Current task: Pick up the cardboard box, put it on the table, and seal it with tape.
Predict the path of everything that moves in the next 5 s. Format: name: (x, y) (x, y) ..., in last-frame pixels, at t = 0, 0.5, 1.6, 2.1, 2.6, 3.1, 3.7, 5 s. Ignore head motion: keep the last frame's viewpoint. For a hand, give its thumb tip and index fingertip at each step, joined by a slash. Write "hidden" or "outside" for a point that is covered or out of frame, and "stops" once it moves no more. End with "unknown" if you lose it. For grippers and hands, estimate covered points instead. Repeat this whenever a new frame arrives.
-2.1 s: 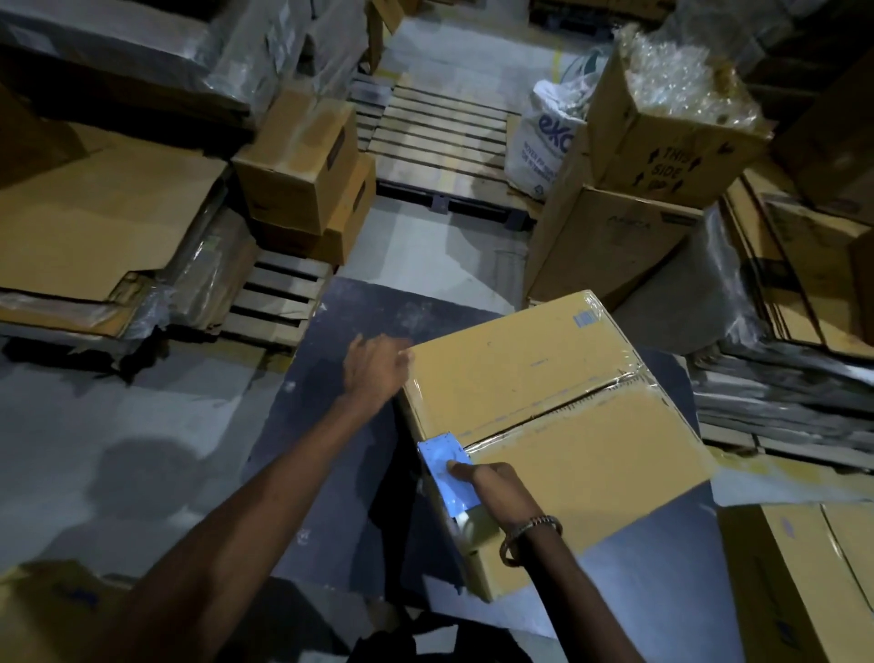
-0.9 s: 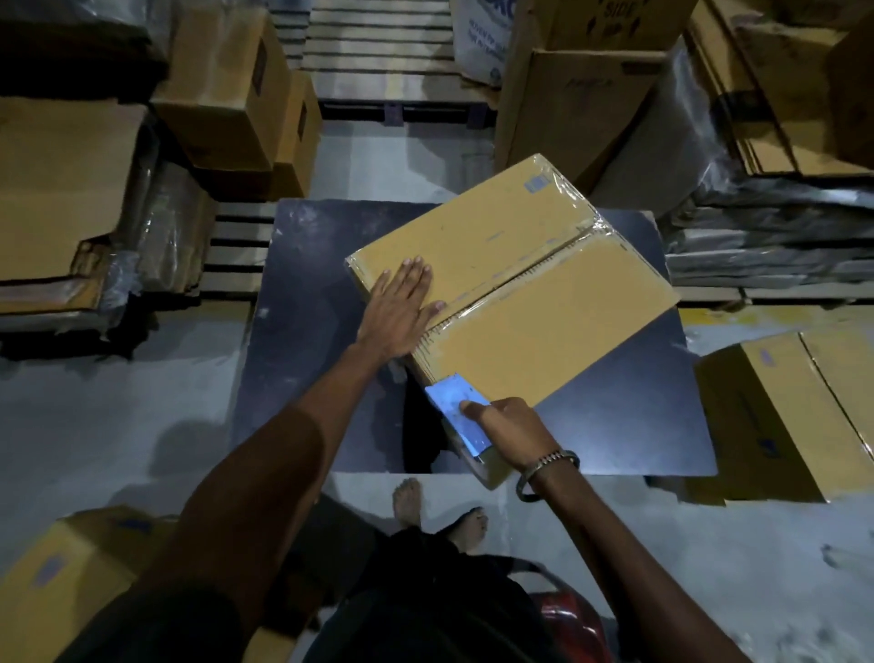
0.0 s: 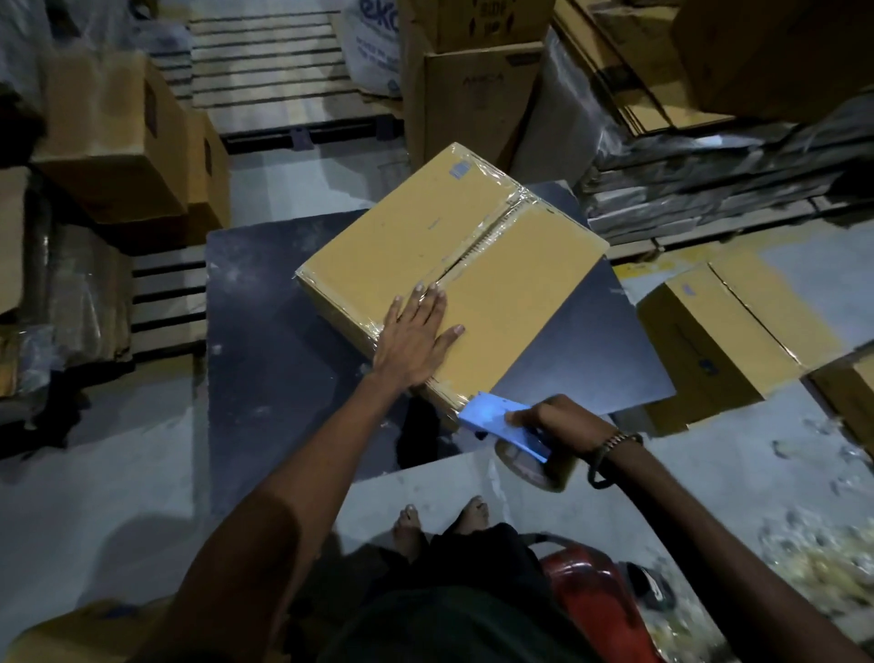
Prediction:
blue tape dispenser: (512, 433) (533, 458) (525, 462) (577, 376) (563, 386) stops
left hand: (457, 327)/(438, 292) (462, 331)/(439, 296) (463, 329)/(440, 294) (465, 330)/(441, 295) (465, 330)/(441, 294) (464, 331)/(440, 297) (459, 327)/(444, 300) (362, 308)/(338, 328)
right hand: (503, 417)/(533, 428) (533, 447)/(566, 466) (526, 444)/(517, 456) (564, 390)/(577, 400) (523, 408)/(521, 409) (457, 394)/(462, 391) (454, 403)/(478, 352) (454, 432)/(476, 351)

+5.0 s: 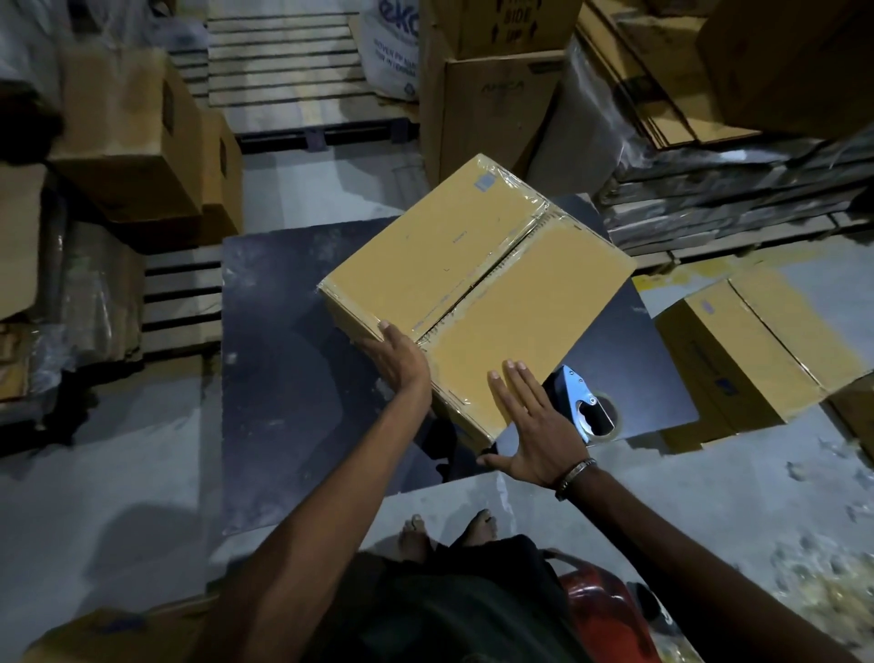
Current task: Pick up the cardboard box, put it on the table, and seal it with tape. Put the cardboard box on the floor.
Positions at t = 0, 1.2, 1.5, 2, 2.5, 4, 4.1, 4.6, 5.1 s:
cardboard box with taped edges: (477, 297) (474, 296) (470, 298) (449, 303) (461, 298) (751, 345) (753, 345) (740, 333) (740, 333)
left hand: (382, 324)/(356, 342) (348, 280)/(335, 295) (386, 324)/(385, 347) (420, 354)/(390, 382) (470, 310)/(425, 345) (786, 295)/(767, 257) (782, 294)/(769, 256) (775, 266)/(755, 252) (644, 322)/(612, 304)
right hand: (475, 457)/(499, 373) (467, 449)/(493, 374) (468, 463)/(493, 373) (572, 270)/(603, 248) (605, 247)/(609, 249) (846, 372)/(855, 388) (848, 375)/(859, 389) (817, 288)/(814, 284) (671, 306)/(656, 298)

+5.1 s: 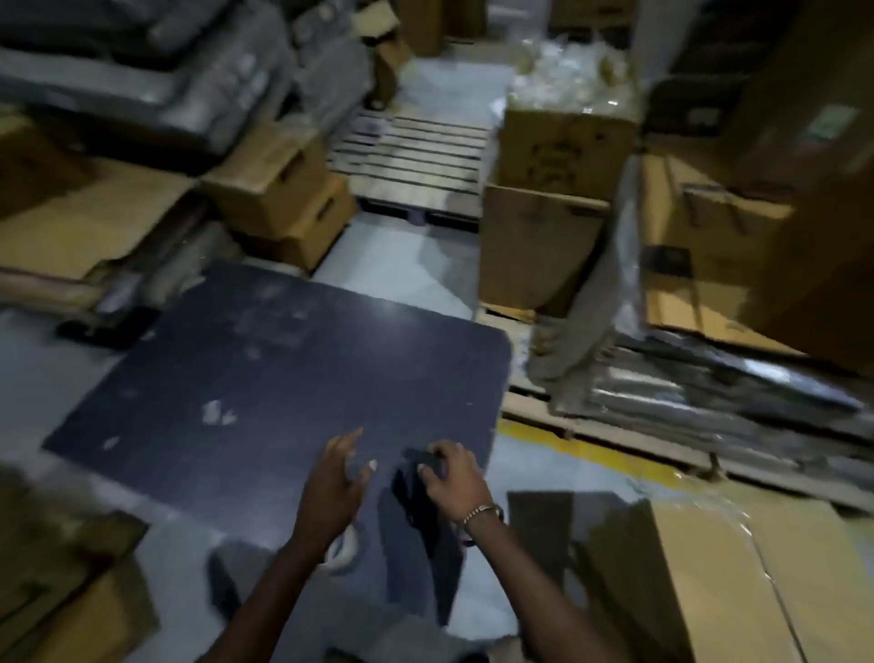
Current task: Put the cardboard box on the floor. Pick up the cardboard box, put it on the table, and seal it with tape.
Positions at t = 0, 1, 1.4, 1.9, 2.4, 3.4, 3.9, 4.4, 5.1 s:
blue tape dispenser: (340, 550) (340, 550) (340, 550) (340, 550) (340, 550) (340, 550) (340, 550) (347, 523) (237, 346)
cardboard box with barcode: (55, 561) (55, 561) outside outside outside (200, 362) (190, 357) stops
left hand: (373, 465)/(358, 432) outside outside outside outside (80, 390)/(79, 377) (214, 390)/(231, 368) (213, 390)/(233, 371) (208, 305)/(223, 308)
right hand: (423, 467)/(429, 453) outside outside outside outside (279, 359)/(310, 351) (300, 461)/(299, 507) (293, 523)/(306, 526) (182, 359)/(198, 360)

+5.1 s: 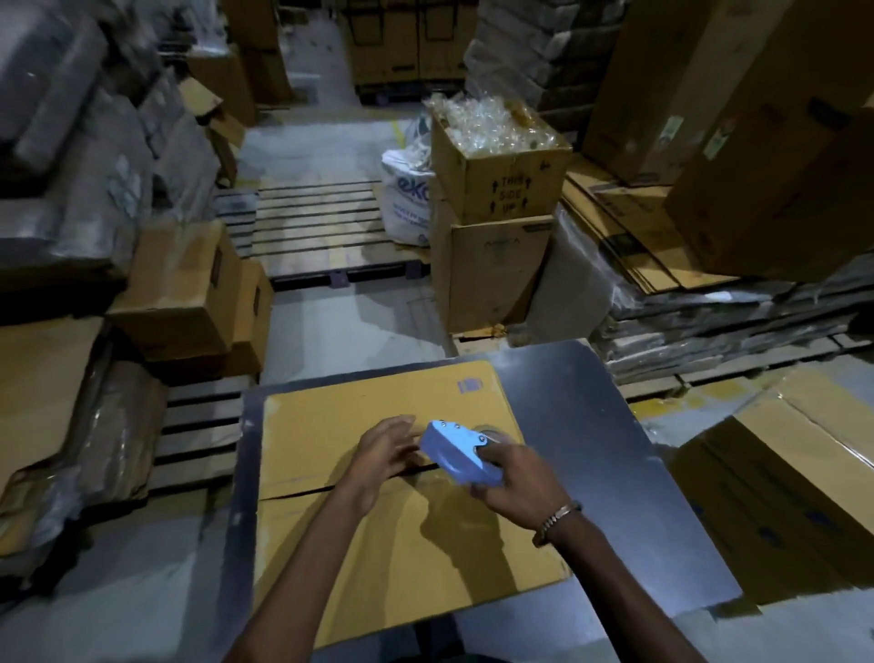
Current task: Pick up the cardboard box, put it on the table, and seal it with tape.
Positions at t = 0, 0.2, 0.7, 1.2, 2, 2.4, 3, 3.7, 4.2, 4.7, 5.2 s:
blue tape dispenser: (462, 452) (411, 468) (358, 494) (347, 470) (319, 480) (320, 481) (438, 459) (467, 457) (500, 441) (526, 439) (533, 444)
cardboard box with barcode: (396, 499) (396, 499) (396, 499) (396, 499) (406, 491) (405, 490) (406, 495) (411, 493) (414, 489) (411, 488) (399, 488)
left hand: (410, 425)/(419, 422) (381, 444)/(402, 438) (317, 477)/(324, 472) (254, 490)/(260, 484) (248, 498)/(237, 501) (259, 495)/(271, 507) (260, 494)/(259, 504) (396, 483)/(358, 456) (391, 484)/(355, 457) (507, 483)/(449, 443) (539, 483)/(473, 448)
right hand: (471, 486)/(484, 478) (424, 499)/(436, 489) (364, 506)/(380, 503) (346, 471)/(363, 475) (316, 478)/(345, 466) (298, 475)/(343, 478) (416, 445)/(458, 450) (452, 448)/(493, 444) (489, 432)/(524, 431) (515, 432)/(545, 433) (525, 436)/(555, 443)

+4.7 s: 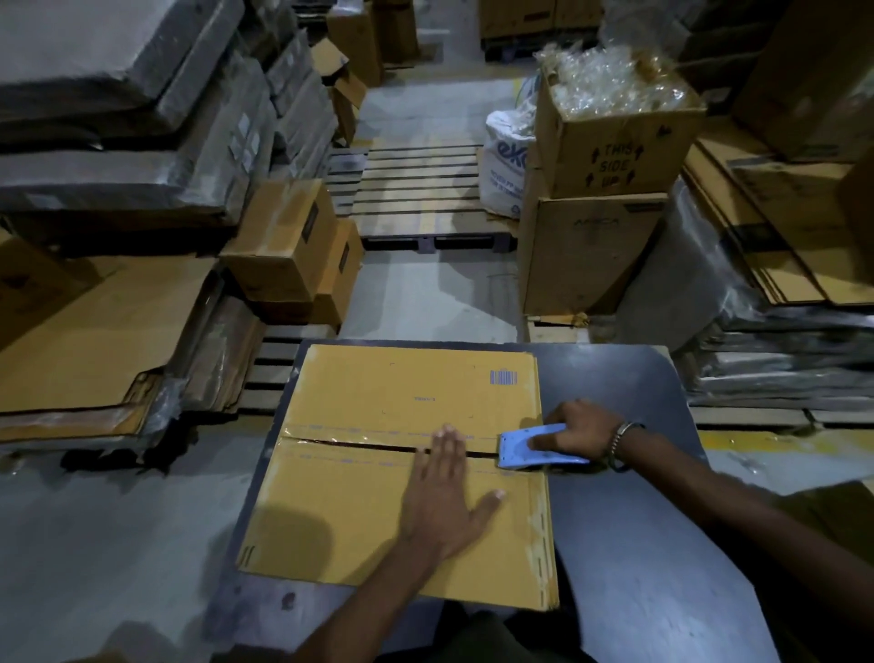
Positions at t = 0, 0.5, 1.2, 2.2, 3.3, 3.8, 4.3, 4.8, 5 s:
blue tape dispenser: (539, 448) (546, 455) (624, 469) (617, 520) (630, 545) stops
cardboard box with barcode: (407, 468) (401, 464) (405, 458) (410, 463) (405, 462) (402, 457) (400, 458) (386, 485) (374, 503)
left hand: (503, 490)/(456, 433) (543, 499)/(482, 443) (543, 501)/(486, 442) (547, 501)/(489, 440) (474, 498)/(485, 464) (432, 476)/(423, 430) (329, 428)/(288, 413) (370, 440)/(360, 408) (479, 488)/(490, 453)
right hand: (527, 438)/(563, 448) (532, 446)/(576, 461) (613, 459)/(647, 477) (610, 520)/(629, 535) (553, 443)/(533, 457) (491, 448)/(547, 446) (483, 446)/(533, 454) (474, 455)/(526, 453) (482, 469)/(506, 462)

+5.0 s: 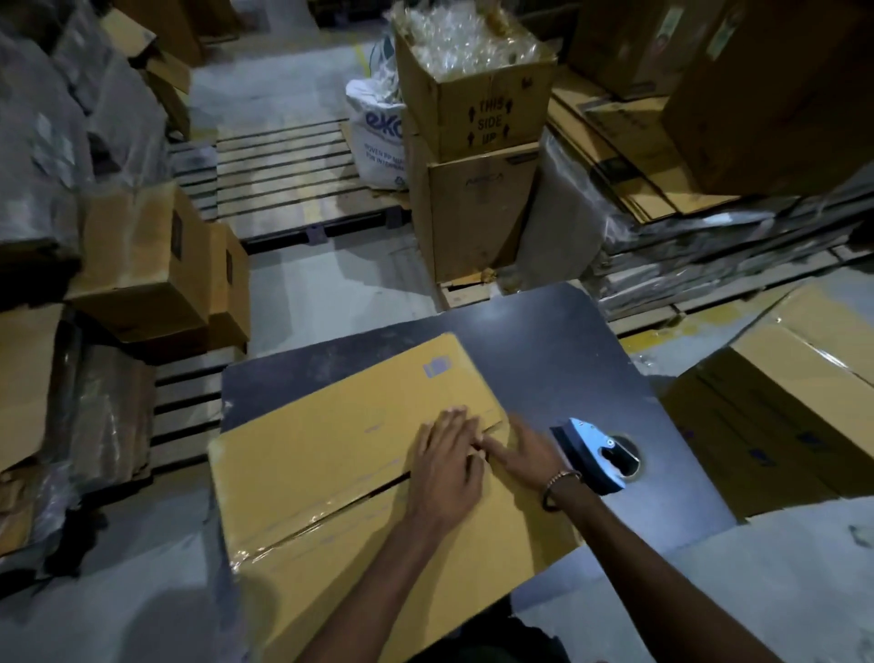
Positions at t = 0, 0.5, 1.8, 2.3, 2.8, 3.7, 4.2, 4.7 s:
blue tape dispenser: (601, 454) (594, 449) (527, 392) (507, 376) (500, 359) (479, 354) (504, 389) (533, 434)
cardboard box with barcode: (382, 506) (382, 497) (390, 478) (390, 478) (390, 478) (390, 478) (390, 478) (392, 488)
left hand: (477, 453)/(476, 418) (523, 443)/(507, 408) (492, 361)/(497, 376) (472, 348)/(472, 364) (455, 310)/(447, 328) (457, 325)/(448, 333) (454, 320)/(439, 331) (455, 320)/(437, 334)
right hand: (475, 435)/(490, 421) (585, 481)/(605, 466) (536, 400)/(539, 402) (516, 375)/(517, 386) (497, 354)/(494, 363) (472, 339)/(478, 360) (497, 376)/(502, 393) (530, 421)/(534, 437)

